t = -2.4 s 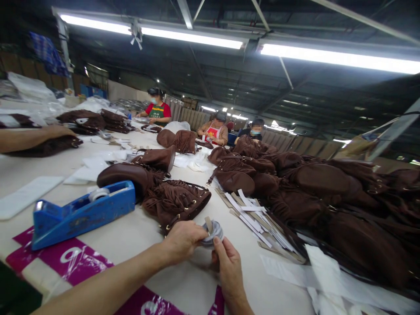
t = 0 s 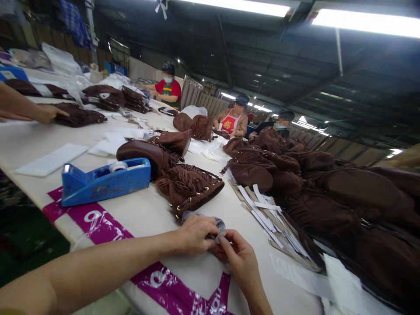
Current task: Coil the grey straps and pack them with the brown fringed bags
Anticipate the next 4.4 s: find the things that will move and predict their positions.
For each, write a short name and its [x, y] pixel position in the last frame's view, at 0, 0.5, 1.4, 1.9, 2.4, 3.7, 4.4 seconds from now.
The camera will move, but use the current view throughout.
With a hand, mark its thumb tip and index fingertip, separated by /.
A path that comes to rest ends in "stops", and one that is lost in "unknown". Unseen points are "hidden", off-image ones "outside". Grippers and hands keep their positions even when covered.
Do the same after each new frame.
left hand: [216, 245]/[213, 244] [216, 241]/[217, 237] [211, 239]/[216, 239] [215, 234]/[216, 237] [215, 236]/[215, 236] [216, 234]/[215, 238] [219, 233]/[217, 239]
right hand: [219, 237]/[219, 238] [222, 235]/[219, 237] [220, 236]/[217, 240] [223, 234]/[218, 237] [224, 234]/[225, 231] stops

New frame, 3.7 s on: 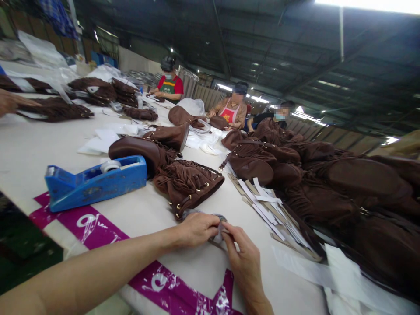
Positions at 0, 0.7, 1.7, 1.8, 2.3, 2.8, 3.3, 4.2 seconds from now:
left hand: [218, 231]/[217, 235] [221, 231]/[219, 236] [219, 231]/[214, 237] [219, 232]/[214, 236] [219, 223]/[221, 221] [217, 234]/[224, 223] [220, 237]/[219, 241] [217, 241]/[220, 242]
right hand: [226, 234]/[222, 223] [226, 234]/[225, 224] [225, 235]/[222, 233] [225, 235]/[224, 233] [242, 263]/[230, 267] [232, 235]/[231, 228] [231, 228]/[226, 231] [225, 238]/[222, 242]

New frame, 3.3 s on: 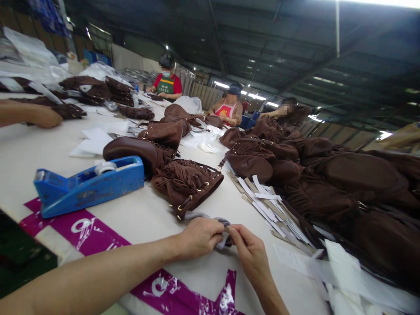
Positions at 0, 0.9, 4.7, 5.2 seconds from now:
coiled grey strap: [222, 234] [224, 234] [249, 222] [242, 222]
left hand: [220, 237]/[219, 242] [217, 242]/[221, 242] [248, 234]/[239, 227] [244, 236]/[238, 230]
right hand: [231, 229]/[226, 232] [226, 238]/[223, 242] unknown

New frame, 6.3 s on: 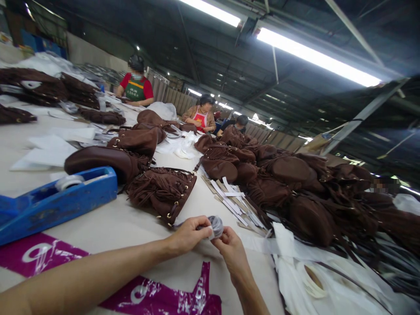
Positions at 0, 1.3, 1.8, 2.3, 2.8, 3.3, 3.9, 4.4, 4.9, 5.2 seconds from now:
coiled grey strap: [215, 227] [206, 256] [173, 236] [149, 220] [130, 209] stops
brown fringed bag: [161, 192] [161, 192] [161, 192] [184, 185] [185, 173] [181, 182] stops
brown strap with gold ring: hidden hidden hidden hidden [219, 221] [200, 236] stops
clear plastic sleeve: hidden hidden hidden hidden hidden hidden [319, 311] outside outside [177, 295]
left hand: [212, 234]/[211, 235] [199, 274]/[204, 258] [156, 246]/[166, 226] [156, 197]/[177, 194] [191, 199]/[200, 199] [256, 252]/[262, 260] [305, 302]/[317, 291] [305, 305]/[310, 292] outside [192, 290]/[185, 298]

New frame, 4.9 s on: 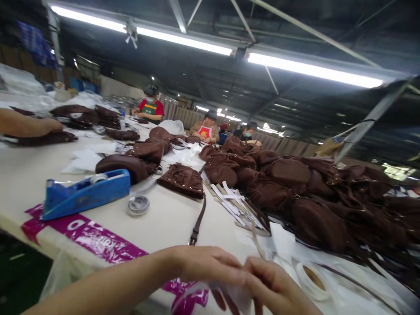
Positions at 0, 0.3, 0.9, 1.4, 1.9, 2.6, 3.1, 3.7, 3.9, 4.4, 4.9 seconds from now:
brown strap with gold ring: [196, 229] [196, 229] [187, 223] [181, 230] [183, 232] [195, 227] [192, 229] [196, 229] [195, 230] [191, 231] [190, 232]
clear plastic sleeve: [226, 295] [167, 255] [166, 234] [165, 248] [162, 255] [154, 258] [155, 259] [162, 261] [163, 261] [164, 257] [167, 256]
left hand: [249, 277]/[248, 293] [176, 250]/[173, 261] [167, 236]/[168, 242] [169, 245]/[170, 255] [161, 256]/[158, 266] [155, 263]/[146, 268] [158, 268]/[147, 266] [163, 269]/[158, 258] [163, 270]/[157, 258] [167, 262]/[161, 256] [173, 251]/[167, 255]

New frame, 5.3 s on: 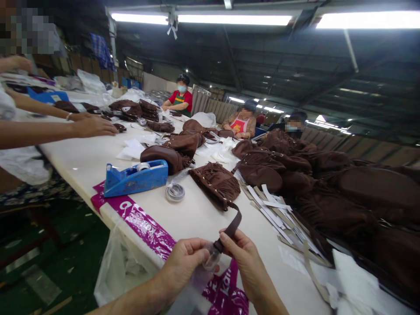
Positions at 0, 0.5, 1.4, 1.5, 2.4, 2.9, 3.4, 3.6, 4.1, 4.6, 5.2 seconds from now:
brown strap with gold ring: [226, 235] [225, 235] [238, 228] [241, 226] [246, 229] [253, 235] [253, 237] [254, 240] [252, 238] [250, 236] [248, 230]
clear plastic sleeve: [207, 264] [210, 265] [220, 264] [222, 261] [234, 262] [244, 267] [243, 269] [243, 273] [247, 267] [246, 262] [246, 258]
left hand: [216, 252]/[218, 252] [222, 242]/[224, 239] [233, 241]/[223, 240] [235, 236]/[224, 238] [247, 237]/[239, 228] [255, 246]/[256, 240] [254, 245]/[253, 240] [257, 246]/[254, 241] [258, 234]/[250, 237] [255, 237]/[248, 237] [251, 213]/[246, 221]
right hand: [222, 233]/[219, 234] [219, 235]/[217, 237] [233, 229]/[234, 230] [234, 228]/[236, 229] [251, 224]/[248, 225] [253, 244]/[254, 249] [258, 248]/[253, 255] [251, 255]/[244, 261] [254, 250]/[245, 255] [255, 243]/[247, 248] [253, 238]/[246, 247]

